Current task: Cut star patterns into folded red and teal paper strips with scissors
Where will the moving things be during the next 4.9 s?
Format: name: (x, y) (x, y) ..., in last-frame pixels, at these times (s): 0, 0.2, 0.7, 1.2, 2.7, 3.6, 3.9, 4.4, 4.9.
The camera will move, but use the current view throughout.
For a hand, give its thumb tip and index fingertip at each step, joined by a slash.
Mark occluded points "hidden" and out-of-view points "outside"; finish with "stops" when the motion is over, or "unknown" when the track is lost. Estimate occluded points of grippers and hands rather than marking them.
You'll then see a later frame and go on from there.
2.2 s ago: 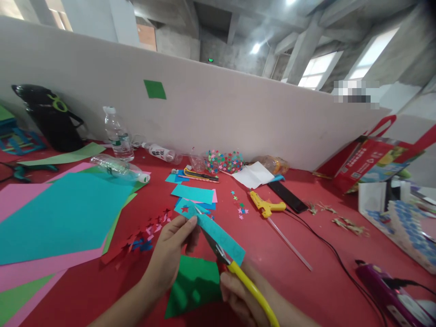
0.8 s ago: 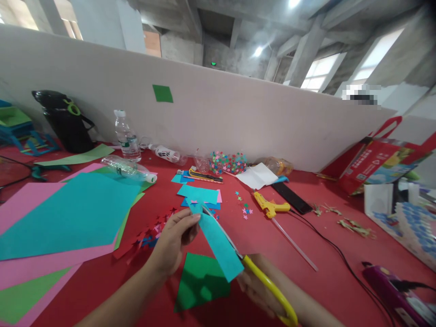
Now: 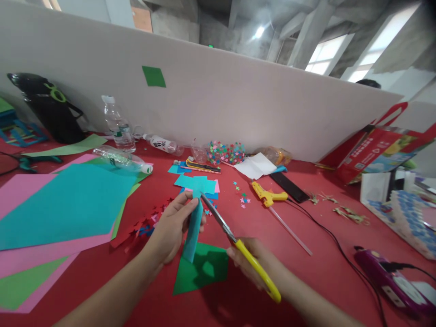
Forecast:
teal paper strip: (194, 225) (195, 222) (188, 217) (185, 219) (182, 219) (184, 220) (186, 218) (187, 223) (188, 226)
right hand: (225, 248)/(238, 264) (223, 248)/(240, 261) (232, 245)/(241, 261) (231, 244)/(242, 261) (230, 242)/(243, 260) (230, 243)/(242, 261) (230, 241)/(244, 261) (229, 245)/(242, 267) (229, 246)/(243, 267)

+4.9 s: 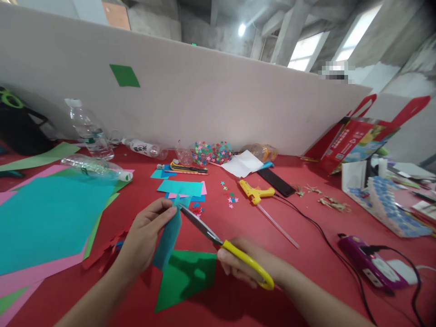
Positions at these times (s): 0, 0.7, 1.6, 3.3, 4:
teal paper strip: (168, 236) (166, 239) (186, 232) (149, 229) (130, 222)
left hand: (180, 207)/(176, 210) (178, 207)/(175, 209) (182, 209)/(179, 213) (179, 212)/(188, 214) (171, 205)/(173, 212)

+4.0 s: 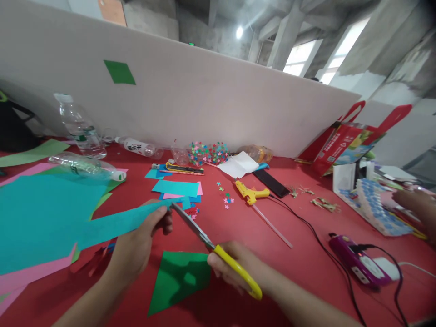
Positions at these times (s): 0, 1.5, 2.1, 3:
teal paper strip: (123, 223) (136, 197) (141, 198) (131, 200)
left hand: (166, 205)/(167, 213) (169, 205)/(166, 220) (169, 207)/(165, 223) (166, 206)/(166, 213)

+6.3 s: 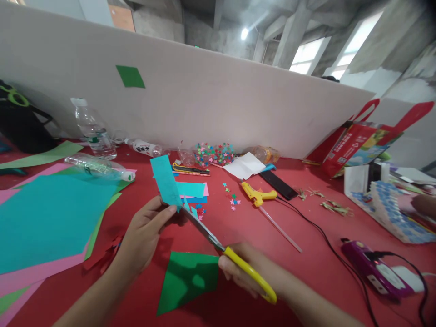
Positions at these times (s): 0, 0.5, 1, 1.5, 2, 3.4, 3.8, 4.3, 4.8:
teal paper strip: (167, 183) (165, 182) (168, 184) (168, 184) (168, 184) (179, 181) (181, 181) (181, 183) (169, 184)
left hand: (177, 207)/(181, 205) (177, 207)/(180, 208) (178, 206)/(181, 207) (177, 208)/(180, 208) (176, 208)/(179, 209) (177, 206)/(175, 213) (179, 209)/(177, 216) (178, 209)/(176, 217) (177, 209)/(176, 219)

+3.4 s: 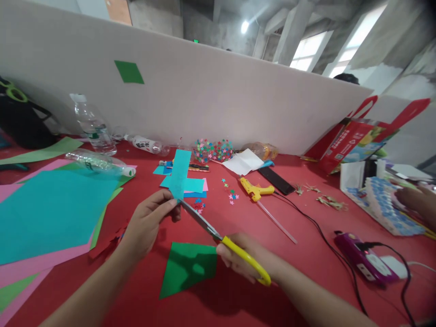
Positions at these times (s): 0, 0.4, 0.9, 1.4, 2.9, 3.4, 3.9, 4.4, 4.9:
teal paper strip: (179, 175) (181, 175) (180, 178) (169, 178) (159, 182) (162, 183) (163, 181) (168, 177) (183, 173)
right hand: (214, 246)/(229, 265) (215, 248)/(228, 265) (213, 245)/(228, 264) (217, 246)/(228, 263) (208, 245)/(213, 272) (209, 245)/(220, 273) unknown

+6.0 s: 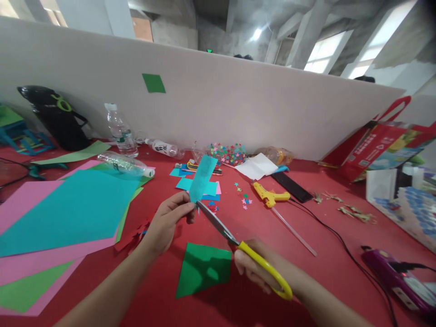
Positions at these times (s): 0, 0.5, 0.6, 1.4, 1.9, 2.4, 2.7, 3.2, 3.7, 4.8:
teal paper strip: (202, 179) (205, 181) (206, 183) (219, 188) (219, 197) (218, 200) (220, 201) (220, 202) (219, 201) (220, 193)
left hand: (195, 203)/(191, 211) (195, 206)/(192, 213) (194, 205)/(191, 212) (193, 198)/(193, 202) (193, 201)/(192, 204) (193, 201)/(191, 208) (194, 201)/(191, 207) stops
right hand: (228, 253)/(240, 273) (233, 252)/(248, 268) (233, 252)/(248, 268) (223, 254)/(239, 265) (225, 253)/(238, 272) (224, 252)/(239, 273) (225, 252)/(238, 270) (227, 250)/(238, 271) (225, 247)/(241, 266) (230, 248)/(242, 274)

